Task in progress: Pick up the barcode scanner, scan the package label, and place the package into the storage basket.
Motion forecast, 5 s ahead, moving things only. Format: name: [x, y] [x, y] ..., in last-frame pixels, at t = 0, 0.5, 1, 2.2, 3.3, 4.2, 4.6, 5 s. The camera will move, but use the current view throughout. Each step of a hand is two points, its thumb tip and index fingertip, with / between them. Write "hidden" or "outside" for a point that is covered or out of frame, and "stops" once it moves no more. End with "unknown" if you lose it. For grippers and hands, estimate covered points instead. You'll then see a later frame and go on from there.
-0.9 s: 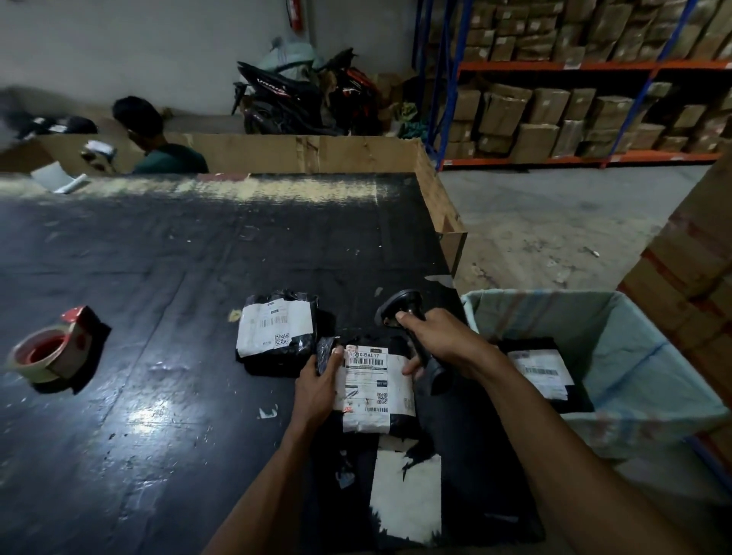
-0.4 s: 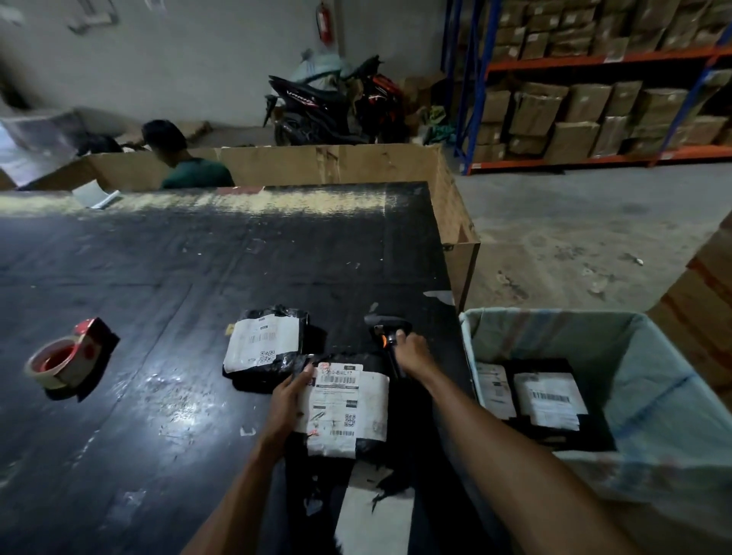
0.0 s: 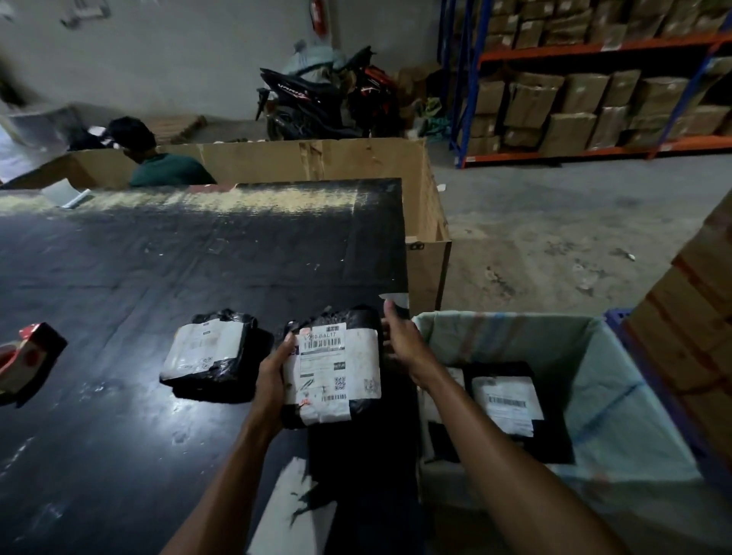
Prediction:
black handheld barcode scanner: [332, 348] [337, 352] [337, 352] [337, 352] [318, 342] [202, 340] [208, 350] [245, 355]
black package with large printed shipping label: [332, 368] [467, 364] [441, 385] [449, 384] stops
smaller black package with white label: [208, 352] [208, 352] [208, 352] [214, 344] [263, 380] [263, 381] [260, 384] [258, 386]
left hand: [296, 338]/[314, 345] [425, 336]/[420, 334] [414, 365]/[410, 341] [205, 329]/[209, 317] [211, 337]/[236, 356] [210, 343]/[236, 362] [208, 344]/[230, 358] [209, 338]/[234, 358]
right hand: [377, 302]/[366, 338] [476, 346]/[477, 336] [440, 365]/[474, 358] [254, 315]/[278, 310] [297, 356]/[326, 345] [191, 343]/[207, 360] [200, 354]/[216, 369] [227, 354]/[250, 367]

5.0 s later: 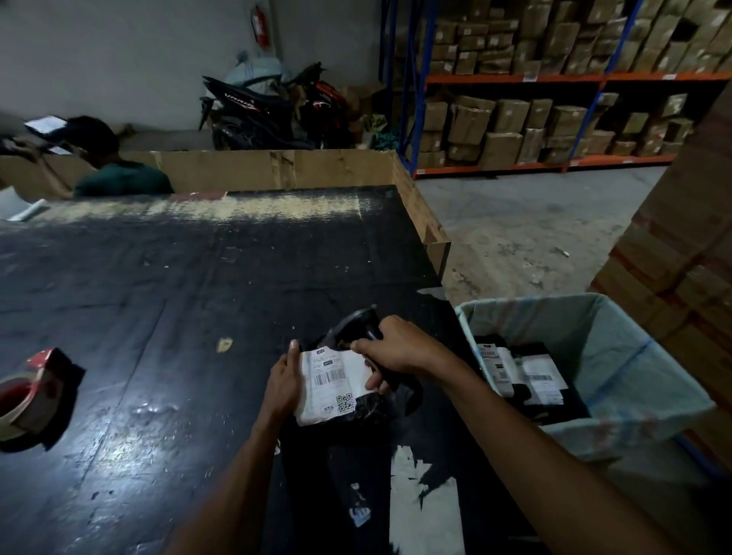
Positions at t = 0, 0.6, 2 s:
black handheld barcode scanner: [372, 343] [393, 334] [405, 337]
smaller black package with white label: [337, 385] [346, 375] [542, 357]
left hand: [298, 338]/[314, 358] [299, 337]/[322, 357] [488, 326]/[469, 309]
right hand: [353, 344]/[369, 356] [383, 329]/[403, 325] [536, 339]/[553, 343]

